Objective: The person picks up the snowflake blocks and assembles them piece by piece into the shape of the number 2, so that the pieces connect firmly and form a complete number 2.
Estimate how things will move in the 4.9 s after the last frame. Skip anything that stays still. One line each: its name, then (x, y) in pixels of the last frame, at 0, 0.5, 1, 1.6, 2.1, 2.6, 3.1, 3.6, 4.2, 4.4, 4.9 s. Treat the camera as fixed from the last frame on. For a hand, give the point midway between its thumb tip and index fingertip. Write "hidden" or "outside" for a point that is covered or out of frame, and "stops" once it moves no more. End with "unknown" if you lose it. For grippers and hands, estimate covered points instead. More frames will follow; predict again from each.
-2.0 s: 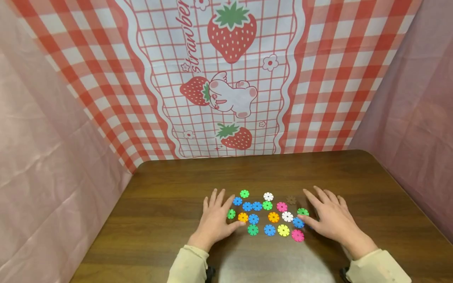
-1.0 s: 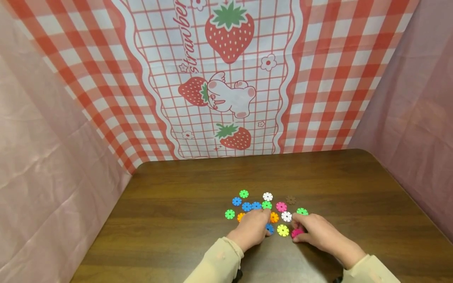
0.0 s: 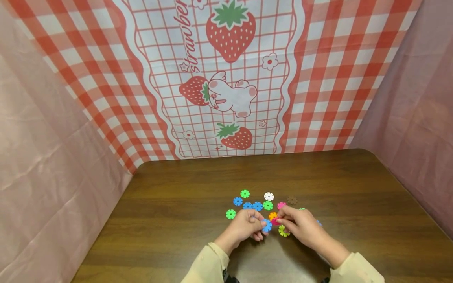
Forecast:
blue snowflake block: (267, 226) (266, 228) (262, 223) (243, 221) (234, 224) (237, 223) (245, 225) (246, 224) (246, 225) (244, 225) (235, 225)
pink snowflake block: (275, 222) (271, 224) (269, 222) (250, 220) (242, 222) (245, 221) (253, 222) (254, 221) (252, 225) (250, 224) (241, 224)
teal green snowflake block: (254, 230) (254, 230) (254, 230) (254, 230) (253, 230) (258, 223) (263, 223) (263, 224) (260, 225) (258, 223) (249, 221)
left hand: (270, 223) (270, 223) (275, 222) (255, 223) (246, 226) (250, 223) (259, 225) (261, 223) (264, 223) (262, 223) (255, 219)
right hand: (281, 221) (278, 223) (275, 221) (266, 225) (255, 229) (261, 225) (266, 218) (266, 219) (262, 218) (260, 214) (257, 218)

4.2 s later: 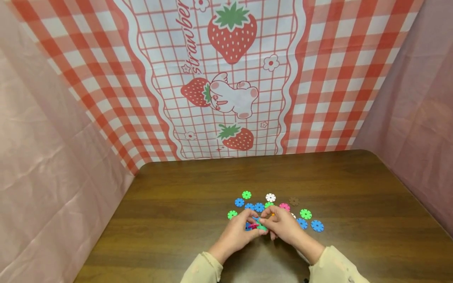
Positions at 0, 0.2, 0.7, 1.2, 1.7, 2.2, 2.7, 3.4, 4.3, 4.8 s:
blue snowflake block: (248, 226) (246, 226) (237, 226) hidden hidden hidden hidden (228, 244) (232, 245) (234, 245)
pink snowflake block: (253, 226) (252, 225) (242, 225) (239, 223) (243, 223) (243, 223) (244, 221) (230, 231) hidden hidden
teal green snowflake block: (262, 226) (259, 224) (251, 222) (245, 218) (250, 220) (250, 220) (250, 218) (236, 226) stops
blue snowflake block: (257, 219) (257, 219) (257, 219) (258, 217) (260, 219) (258, 220) (256, 219) (244, 227) (243, 220) (245, 221)
left hand: (265, 224) (264, 224) (257, 220) (252, 219) (256, 220) (256, 221) (257, 220) (243, 228) (243, 223) (249, 225)
right hand: (264, 219) (262, 215) (258, 219) (262, 219) (264, 220) (264, 221) (261, 219) (251, 216) (256, 212) (257, 215)

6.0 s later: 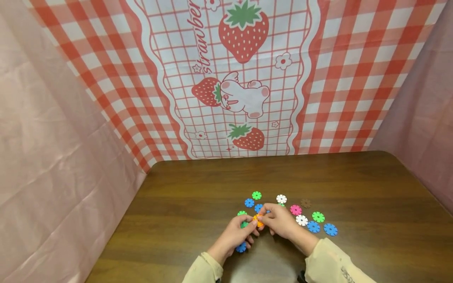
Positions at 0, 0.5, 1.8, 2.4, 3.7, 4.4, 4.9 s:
blue snowflake block: (241, 248) (231, 253) (242, 247) (248, 248) (249, 255) (252, 257) (256, 259)
teal green snowflake block: (244, 224) (236, 229) (243, 224) hidden (245, 236) (250, 238) (254, 241)
orange snowflake block: (258, 222) (249, 227) (257, 219) (264, 222) (252, 222) (252, 220) (258, 221)
bright green snowflake block: (242, 214) (242, 214) (267, 219) (270, 222) (259, 219) (263, 221) (269, 222)
blue snowflake block: (258, 208) (258, 208) (258, 208) (258, 208) (260, 209) (271, 214) (275, 221)
left hand: (262, 222) (254, 229) (261, 215) (267, 217) (257, 217) (265, 222) (272, 223)
right hand: (262, 217) (250, 212) (274, 216) (275, 221) (263, 210) (274, 210) (280, 216)

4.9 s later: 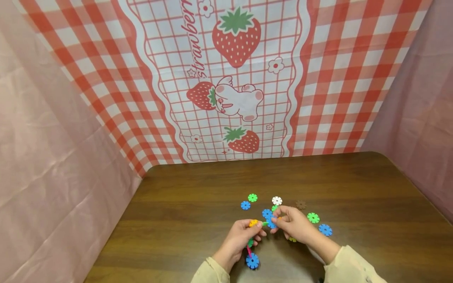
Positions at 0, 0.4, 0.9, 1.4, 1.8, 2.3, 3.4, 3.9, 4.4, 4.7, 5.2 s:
blue snowflake block: (252, 261) (254, 264) (254, 267) (253, 269) (255, 265) (262, 262) (268, 268) (267, 270) (265, 265) (265, 266) (269, 264)
pink snowflake block: (249, 252) (252, 254) (250, 258) (248, 259) (250, 257) (255, 254) (261, 260) (260, 262) (258, 258) stops
teal green snowflake block: (251, 243) (253, 246) (247, 247) (243, 250) (243, 249) (248, 247) (253, 252) (253, 255) (250, 250) stops
orange snowflake block: (253, 223) (256, 225) (250, 227) (249, 235) (248, 233) (251, 231) (256, 235) (255, 237) (252, 233) (253, 233) (256, 233)
bright green snowflake block: (265, 224) (267, 226) hidden hidden hidden hidden (259, 226) stops
blue snowflake block: (271, 222) (271, 225) (268, 225) (260, 224) (257, 220) (260, 218) (263, 221) (263, 225) (259, 219) (260, 219) (264, 219)
blue snowflake block: (267, 213) (267, 213) (267, 213) (267, 215) (269, 214) (270, 217) (271, 221) (269, 225) (273, 217) stops
left hand: (267, 225) (271, 226) (269, 224) (263, 221) (259, 217) (262, 213) (265, 216) (265, 219) (261, 214) (262, 214) (266, 215)

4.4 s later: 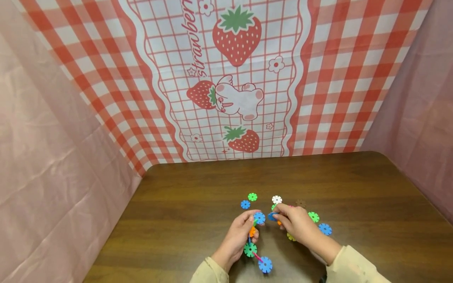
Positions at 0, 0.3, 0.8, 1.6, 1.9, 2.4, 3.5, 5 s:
blue snowflake block: (265, 264) (265, 265) (269, 263) (270, 269) (263, 271) (256, 274) (259, 272) (255, 266)
pink snowflake block: (258, 257) (258, 257) (261, 257) (263, 262) (256, 264) (249, 269) (252, 265) (248, 259)
teal green snowflake block: (250, 249) (250, 249) (253, 250) (255, 254) (248, 256) (241, 261) (244, 256) (241, 250)
blue snowflake block: (250, 241) (250, 241) (252, 240) (255, 244) (247, 247) (241, 251) (243, 247) (241, 241)
orange snowflake block: (252, 232) (253, 232) (256, 232) (255, 235) (247, 237) (244, 243) (245, 238) (244, 233)
blue snowflake block: (259, 219) (260, 218) (264, 218) (264, 221) (257, 224) (251, 226) (253, 222) (252, 217)
blue snowflake block: (273, 216) (270, 217) (271, 216) (272, 219) (264, 221) (260, 228) (262, 223) (260, 220)
blue snowflake block: (245, 204) (245, 204) (245, 204) (245, 204) (245, 204) (245, 204) (271, 213) (267, 217)
left hand: (261, 213) (262, 213) (266, 214) (269, 216) (264, 218) (262, 226) (264, 221) (264, 216)
right hand: (276, 216) (275, 216) (275, 217) (274, 221) (274, 213) (252, 204) (274, 210) (262, 195)

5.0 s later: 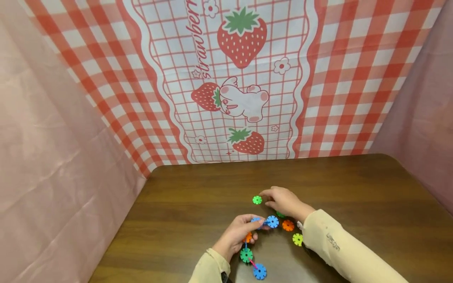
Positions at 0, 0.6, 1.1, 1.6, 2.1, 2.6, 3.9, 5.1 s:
bright green snowflake block: (257, 200) (266, 204) (281, 211) (284, 214) (285, 215) (284, 215) (282, 224) (275, 222)
left hand: (269, 220) (265, 216) (268, 213) (270, 213) (271, 215) (271, 215) (272, 221) (281, 223)
right hand: (266, 199) (269, 203) (284, 208) (289, 214) (290, 215) (290, 215) (288, 224) (282, 222)

